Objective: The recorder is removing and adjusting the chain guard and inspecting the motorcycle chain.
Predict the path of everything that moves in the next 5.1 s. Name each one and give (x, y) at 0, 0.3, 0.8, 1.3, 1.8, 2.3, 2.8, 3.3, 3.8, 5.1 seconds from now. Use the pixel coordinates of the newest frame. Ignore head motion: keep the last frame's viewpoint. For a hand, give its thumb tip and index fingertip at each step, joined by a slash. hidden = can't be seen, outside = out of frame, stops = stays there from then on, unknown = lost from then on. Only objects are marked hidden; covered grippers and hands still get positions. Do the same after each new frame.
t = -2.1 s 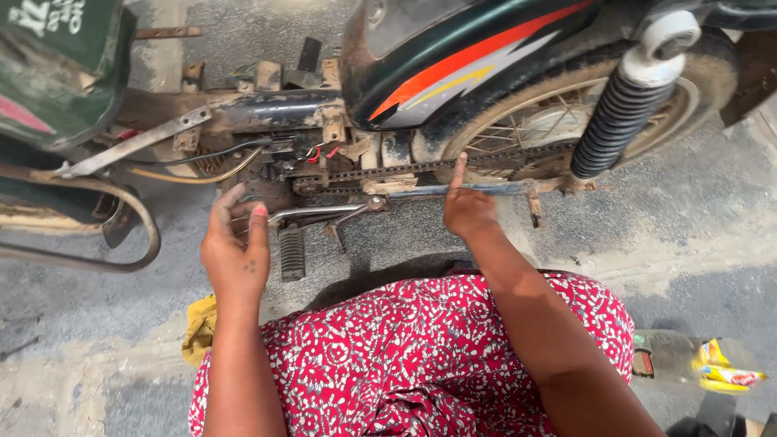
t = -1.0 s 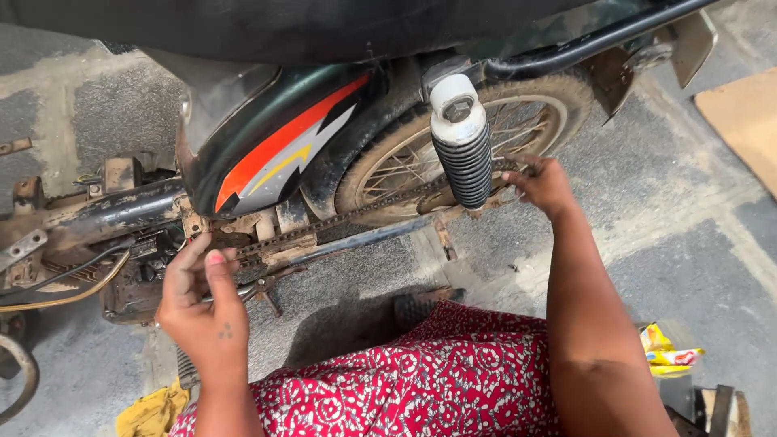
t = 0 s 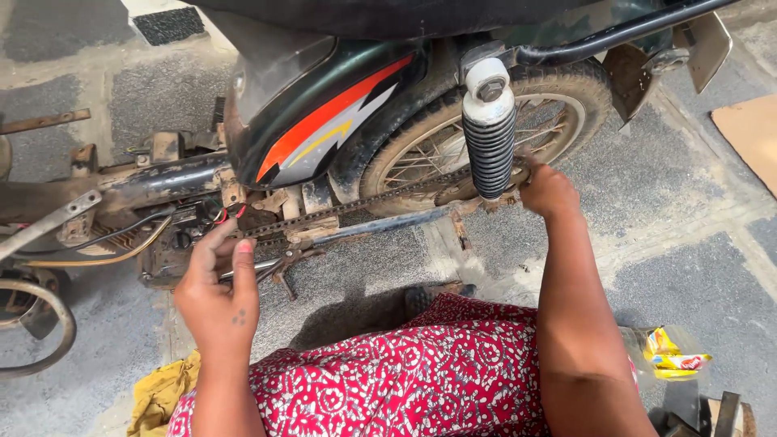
left hand: (244, 242)/(228, 223) (248, 247)/(232, 228) (253, 249)/(238, 229) (40, 333)/(9, 318) outside outside outside outside outside (304, 391)/(295, 382)
right hand: (525, 184)/(526, 147) (524, 191)/(522, 155) (516, 196)/(519, 181) (509, 199)/(526, 207) (470, 245)/(478, 240) (470, 236)/(474, 226) (536, 319)/(533, 315) (455, 344)/(458, 330) (437, 355)/(436, 336) (483, 386)/(481, 375)

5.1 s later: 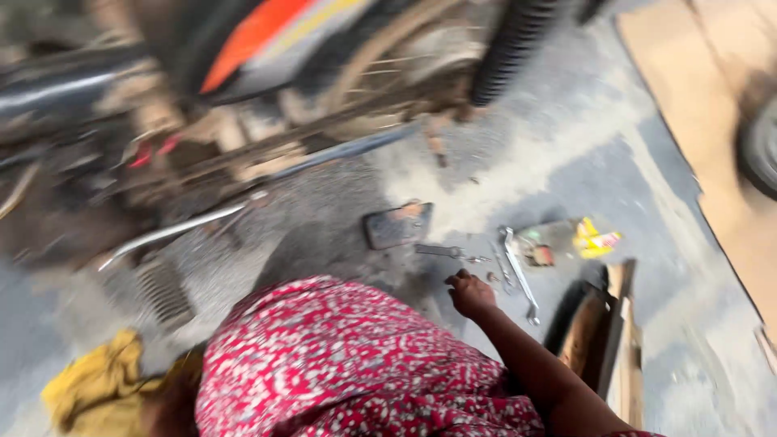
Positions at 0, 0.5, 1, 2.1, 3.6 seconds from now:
yellow cloth rag: (103, 388) (218, 308) (313, 242) (327, 249) (258, 256)
right hand: (451, 292)/(448, 283) (517, 318)/(516, 308) (393, 210)/(392, 203) (317, 234)/(315, 235) (452, 238)/(447, 231)

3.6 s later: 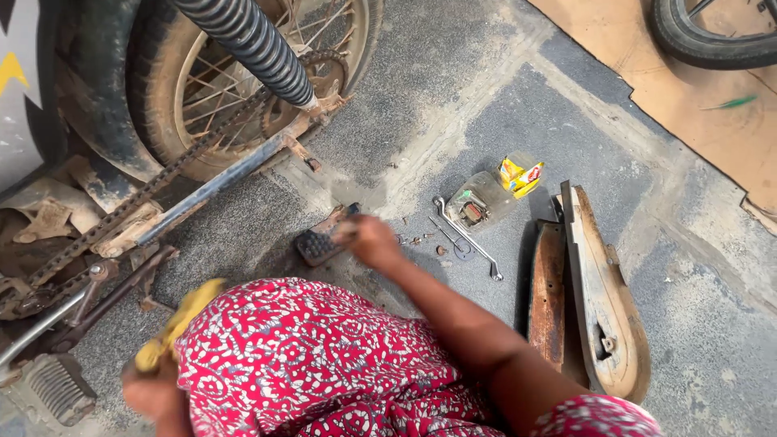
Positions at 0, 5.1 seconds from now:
right hand: (347, 238)/(342, 233) outside

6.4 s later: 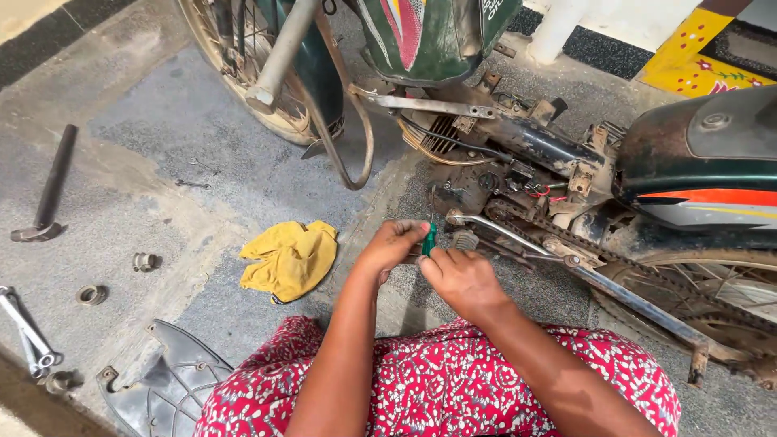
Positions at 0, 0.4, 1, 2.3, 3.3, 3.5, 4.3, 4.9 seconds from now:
right hand: (436, 272)/(431, 265) (440, 270)/(435, 260) (440, 265)/(436, 257) (435, 275)/(434, 270) (440, 269)/(440, 266) (427, 264)/(443, 251) (426, 257)/(426, 263) (439, 252)/(428, 255)

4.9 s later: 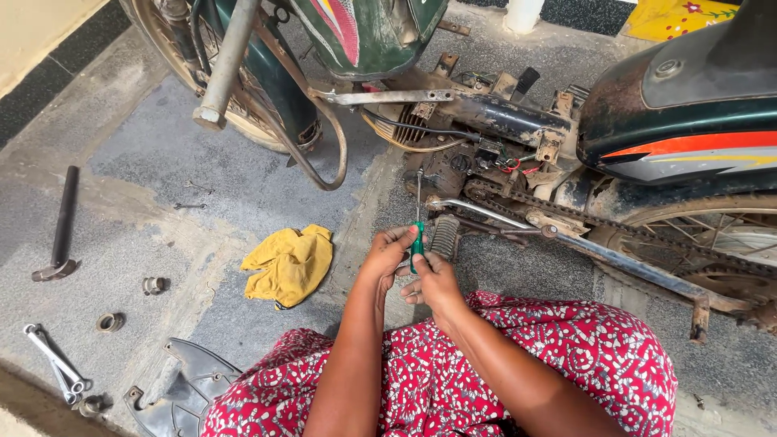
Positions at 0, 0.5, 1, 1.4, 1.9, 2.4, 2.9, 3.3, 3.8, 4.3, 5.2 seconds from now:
left hand: (416, 227)/(422, 235) (421, 228)/(423, 232) (426, 237)/(408, 233) (420, 226)/(411, 228) (418, 224)/(423, 233) (424, 233)/(407, 235) (414, 217)/(420, 233) (422, 227)/(410, 232) (418, 218)/(415, 232) (428, 234)/(405, 228) (416, 216)/(430, 225)
right hand: (417, 254)/(407, 259) (417, 253)/(408, 262) (411, 262)/(405, 266) (411, 254)/(402, 259) (410, 257)/(405, 254) (404, 264)/(402, 266) (409, 246)/(397, 258) (413, 257)/(405, 268) (403, 253)/(393, 261) (407, 259)/(399, 262) (419, 246)/(415, 238)

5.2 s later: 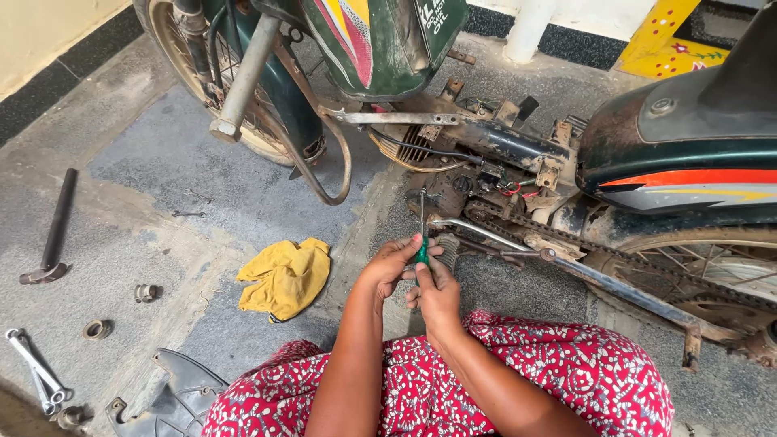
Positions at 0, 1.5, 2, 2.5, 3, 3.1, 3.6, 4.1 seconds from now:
left hand: (418, 235)/(431, 244) (428, 247)/(418, 236) (416, 243)/(416, 234) (426, 244)/(417, 243) (412, 241)/(411, 242) (413, 239)/(414, 241) (413, 240)/(417, 247) (412, 241)/(414, 251)
right hand: (419, 264)/(415, 256) (409, 271)/(423, 265) (413, 266)/(401, 271) (410, 267)/(421, 264) (406, 264)/(397, 268) (408, 262)/(397, 269) (403, 272)/(400, 277) (406, 269)/(407, 265)

